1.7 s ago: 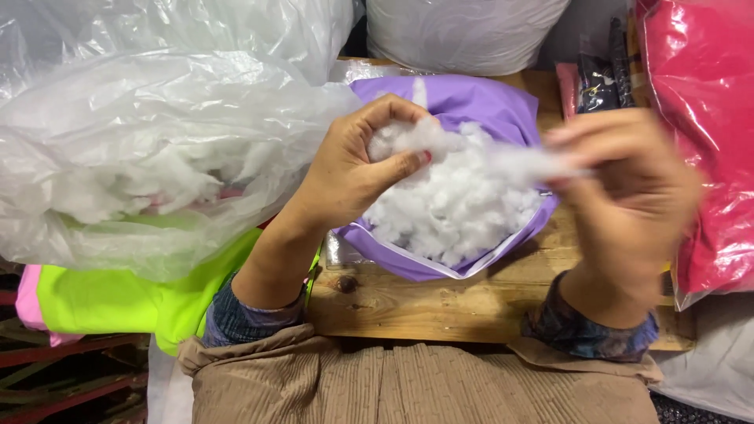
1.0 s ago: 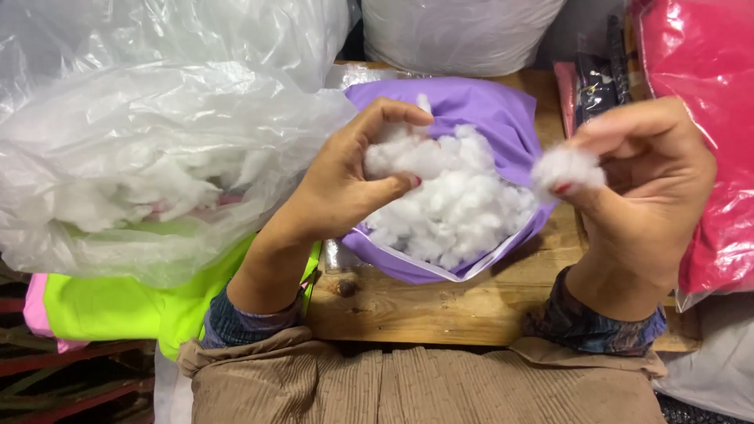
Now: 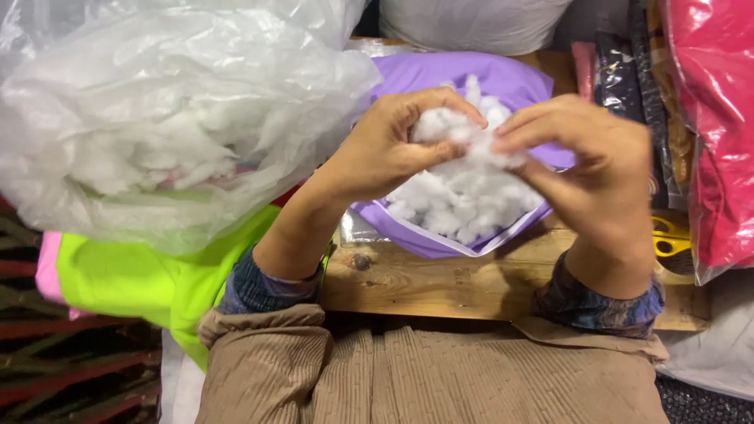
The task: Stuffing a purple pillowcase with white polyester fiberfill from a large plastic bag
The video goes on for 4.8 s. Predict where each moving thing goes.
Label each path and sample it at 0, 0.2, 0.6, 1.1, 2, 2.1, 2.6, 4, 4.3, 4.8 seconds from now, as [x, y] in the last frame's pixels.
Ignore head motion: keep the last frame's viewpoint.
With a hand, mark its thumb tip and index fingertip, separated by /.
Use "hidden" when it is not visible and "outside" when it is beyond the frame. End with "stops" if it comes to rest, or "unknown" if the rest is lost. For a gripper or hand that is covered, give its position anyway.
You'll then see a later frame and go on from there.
white fiberfill clump: [462, 134] [436, 110] [473, 133] [513, 112] [428, 84] [437, 90] [471, 118] [484, 103] [477, 100] [491, 103]
left hand: [472, 148]/[481, 132] [458, 124]/[451, 117] [448, 133]/[441, 124] [529, 149]/[533, 90] [452, 111]/[462, 83] [461, 122]/[480, 62] [447, 141]/[487, 29] [476, 120]/[496, 71] [448, 108]/[454, 98] [445, 115]/[449, 105]
right hand: [491, 154]/[497, 146] [547, 130]/[568, 116] [571, 123]/[605, 102] [552, 109]/[574, 95] outside/[691, 126] [703, 127]/[729, 92] [484, 137]/[486, 72] [496, 116]/[497, 109] [513, 109]/[520, 106] [541, 112]/[553, 105]

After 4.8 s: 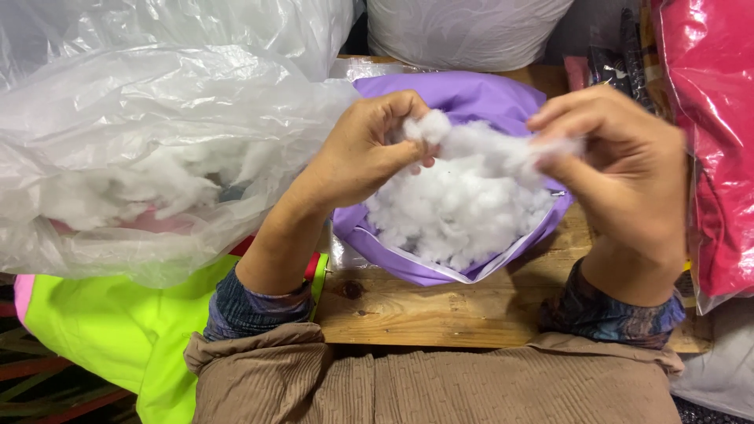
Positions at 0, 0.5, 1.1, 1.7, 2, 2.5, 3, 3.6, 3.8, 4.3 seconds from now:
white fiberfill clump: [474, 141] [467, 137] [457, 157] [469, 143] [455, 147] [481, 152] [460, 157] [565, 169] [524, 158] [461, 151]
left hand: [427, 151]/[430, 143] [426, 145]/[437, 137] [450, 190]/[468, 86] [457, 162]/[460, 121] [459, 156]/[468, 127] [434, 141]/[447, 102] [421, 172]/[474, 84] [427, 121]/[435, 110] [441, 126]/[447, 123] [462, 167]/[468, 150]
right hand: [526, 152]/[538, 145] [501, 160]/[515, 148] [473, 172]/[473, 153] [493, 165]/[503, 159] [472, 177]/[488, 177] [543, 200]/[566, 173] [469, 174]/[466, 138] [577, 176]/[592, 154] [528, 173]/[539, 153] [479, 166]/[482, 148]

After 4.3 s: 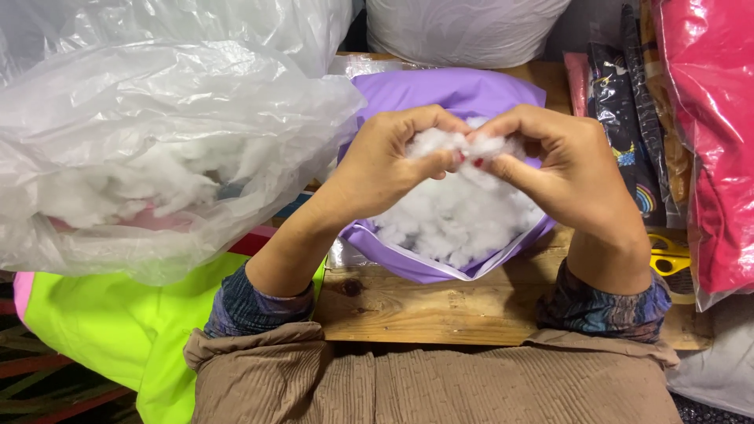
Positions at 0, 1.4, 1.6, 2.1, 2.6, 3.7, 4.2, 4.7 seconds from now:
white fiberfill clump: [462, 145] [434, 120] [466, 142] [449, 137] [423, 128] [418, 130] [440, 137] [448, 131]
left hand: [462, 161]/[468, 144] [443, 133]/[435, 125] [448, 164]/[454, 138] [452, 159]/[447, 132] [443, 158]/[432, 129] [435, 147]/[427, 137] [451, 137]/[447, 114] [436, 154]/[439, 131]
right hand: [480, 160]/[482, 143] [540, 126]/[562, 89] [517, 132]/[534, 106] [491, 136]/[491, 116] [573, 119]/[600, 98] [620, 149]/[649, 127] [473, 138]/[471, 141] [570, 145]/[605, 123]

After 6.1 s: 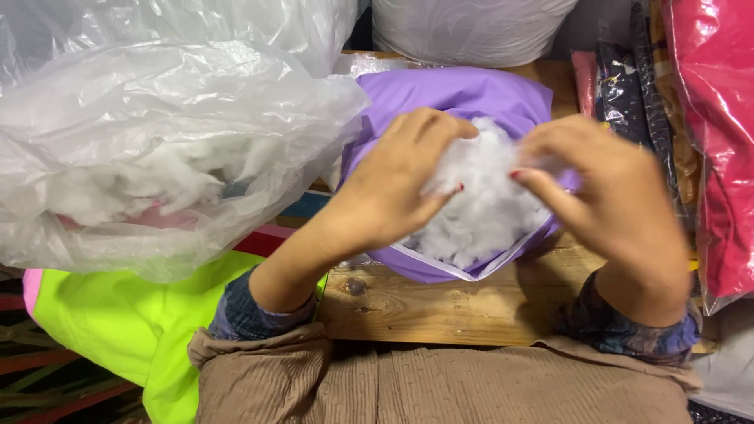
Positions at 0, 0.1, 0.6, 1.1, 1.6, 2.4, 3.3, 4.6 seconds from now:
left hand: [459, 188]/[470, 135] [464, 209]/[479, 133] [457, 219]/[456, 134] [460, 213]/[460, 118] [475, 158]/[472, 105] [476, 200]/[459, 127] [174, 181]/[131, 146] [449, 156]/[474, 125]
right hand: [517, 177]/[523, 157] [493, 179]/[497, 130] [438, 202]/[460, 139] [449, 179]/[465, 120] [483, 150]/[483, 98] [470, 173]/[488, 108] [176, 169]/[127, 144] [568, 152]/[580, 130]

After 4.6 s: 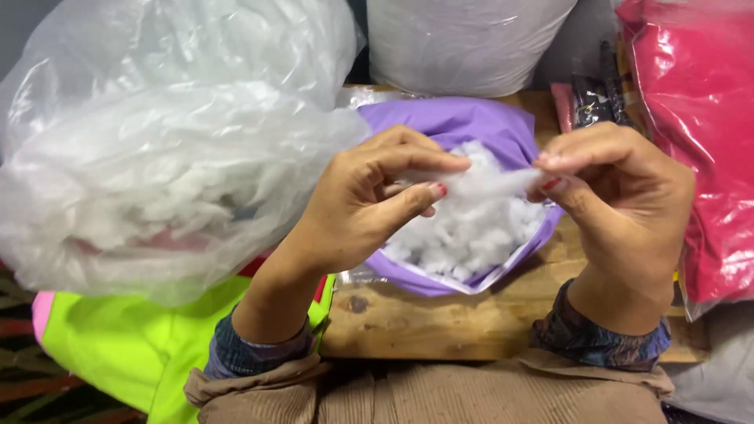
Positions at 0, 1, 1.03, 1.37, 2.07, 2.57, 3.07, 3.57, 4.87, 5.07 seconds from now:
small white fiberfill wisp: [481, 183] [464, 180] [465, 176] [409, 165] [458, 169] hidden hidden hidden hidden hidden
large white fiberfill clump: hidden hidden hidden hidden hidden hidden hidden [219, 217] [424, 138] [417, 140]
left hand: [442, 190]/[461, 163] [427, 190]/[413, 179] [423, 187]/[408, 176] [421, 171]/[417, 167] [463, 211]/[457, 173] [472, 281]/[469, 287] [224, 226]/[209, 198] [240, 233]/[189, 178] [412, 146]/[427, 127] [410, 148]/[400, 147]
right hand: [544, 184]/[552, 165] [515, 171]/[511, 171] [526, 167]/[520, 168] [544, 167]/[543, 142] [517, 187]/[501, 160] [464, 234]/[443, 198] [232, 203]/[221, 188] [249, 200]/[232, 201] [422, 193]/[414, 178] [439, 197]/[430, 169]

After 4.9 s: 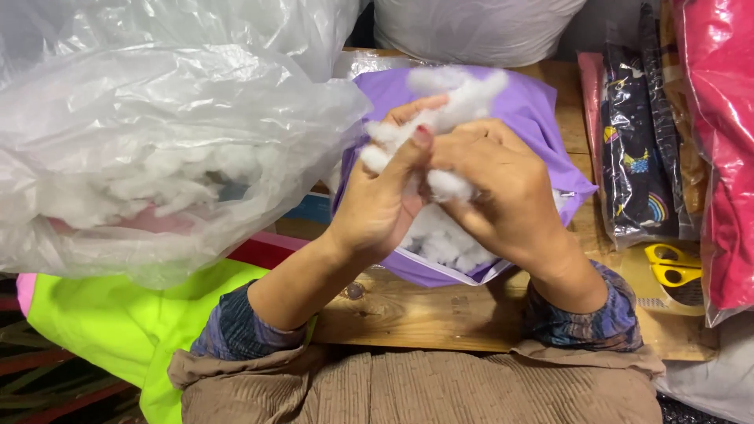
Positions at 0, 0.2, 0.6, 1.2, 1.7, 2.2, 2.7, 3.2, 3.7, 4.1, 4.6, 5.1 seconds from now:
large white fiberfill clump: [434, 118] [425, 119] [429, 140] [407, 153] [433, 163] [394, 149] [435, 154] [427, 158] [433, 156] [420, 134] [413, 128] [400, 129]
left hand: [419, 127]/[438, 103] [417, 129]/[405, 127] [443, 162]/[417, 149] [437, 162]/[417, 151] [462, 183]/[452, 143] [433, 164]/[430, 116] [439, 168]/[441, 142] [444, 174]/[435, 126] [451, 171]/[442, 126] [435, 153]/[415, 135] [421, 145]/[398, 123] [418, 149]/[392, 126]
right hand: [428, 184]/[420, 165] [448, 188]/[439, 155] [501, 148]/[518, 105] [662, 140]/[666, 127] [482, 182]/[486, 151] [604, 168]/[607, 148] [527, 172]/[530, 154] [578, 201]/[590, 171] [475, 184]/[470, 164] [543, 148]/[548, 113] [440, 258]/[436, 237] [525, 260]/[511, 253]

